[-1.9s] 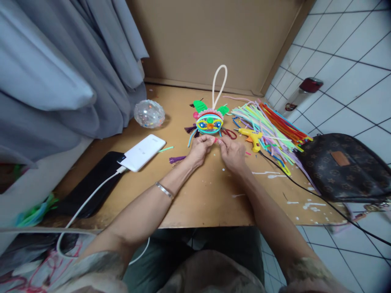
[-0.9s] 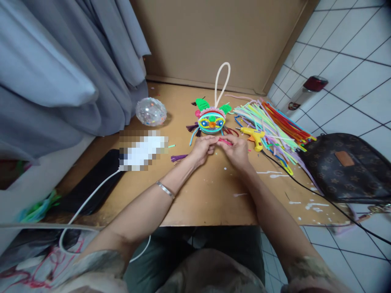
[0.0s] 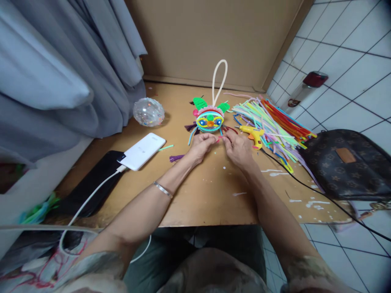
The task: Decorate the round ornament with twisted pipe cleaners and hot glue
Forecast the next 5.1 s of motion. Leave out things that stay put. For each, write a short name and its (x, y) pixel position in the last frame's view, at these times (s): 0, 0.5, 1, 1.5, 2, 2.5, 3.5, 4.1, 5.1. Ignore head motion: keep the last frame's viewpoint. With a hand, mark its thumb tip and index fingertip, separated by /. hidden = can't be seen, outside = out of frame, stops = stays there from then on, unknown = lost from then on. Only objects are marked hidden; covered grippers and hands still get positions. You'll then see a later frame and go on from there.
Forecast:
left hand: (219, 139)/(216, 142) (218, 135)/(212, 140) (218, 136)/(211, 142) (223, 137)/(215, 142) (220, 136)/(210, 142) (216, 132)/(208, 141) (223, 132)/(211, 140) (218, 134)/(212, 138) (217, 135)/(208, 141)
right hand: (224, 138)/(222, 140) (217, 141)/(217, 137) (216, 141)/(215, 138) (215, 141)/(213, 137) (223, 139)/(222, 142) (215, 142)/(217, 135) (215, 139)/(214, 137) (222, 138)/(220, 141) (214, 142)/(215, 141)

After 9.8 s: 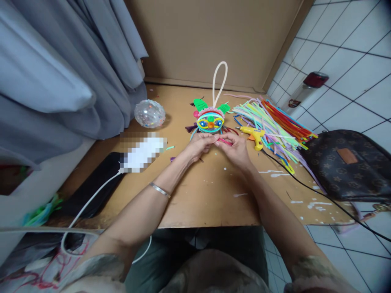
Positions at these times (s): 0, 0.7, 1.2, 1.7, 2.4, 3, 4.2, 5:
pink pipe cleaner: (224, 141) (216, 139) (216, 143) (219, 139) (216, 139) (217, 143) (216, 139) (212, 140)
left hand: (224, 135)/(211, 143) (218, 133)/(211, 140) (216, 133)/(209, 142) (217, 127)/(210, 140) (220, 133)/(211, 141) (216, 132)/(209, 143) (218, 132)/(211, 142) (209, 130)/(205, 139)

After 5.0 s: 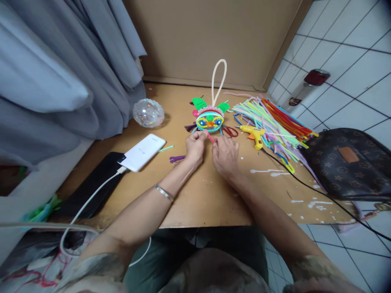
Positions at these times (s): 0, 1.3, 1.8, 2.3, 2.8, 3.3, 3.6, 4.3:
pink pipe cleaner: (211, 139) (218, 139) (216, 138) (215, 140) (215, 141) (218, 138) (220, 139) (214, 139)
left hand: (209, 130)/(204, 138) (219, 130)/(208, 140) (220, 134)/(213, 140) (216, 132)/(208, 141) (215, 131)/(209, 140) (216, 129)/(209, 140) (222, 134)/(212, 140) (217, 130)/(208, 141)

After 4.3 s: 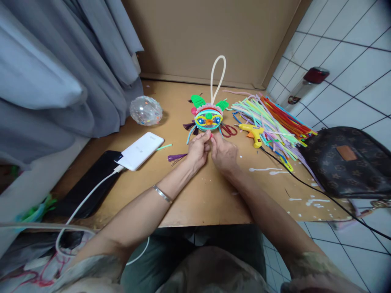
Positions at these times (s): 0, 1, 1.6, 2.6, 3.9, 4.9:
left hand: (216, 128)/(206, 139) (215, 125)/(209, 138) (219, 132)/(213, 136) (215, 131)/(212, 138) (215, 128)/(212, 136) (219, 135)/(214, 138)
right hand: (211, 138)/(212, 142) (213, 137)/(212, 134) (219, 135)/(217, 136) (214, 137)/(213, 131) unknown

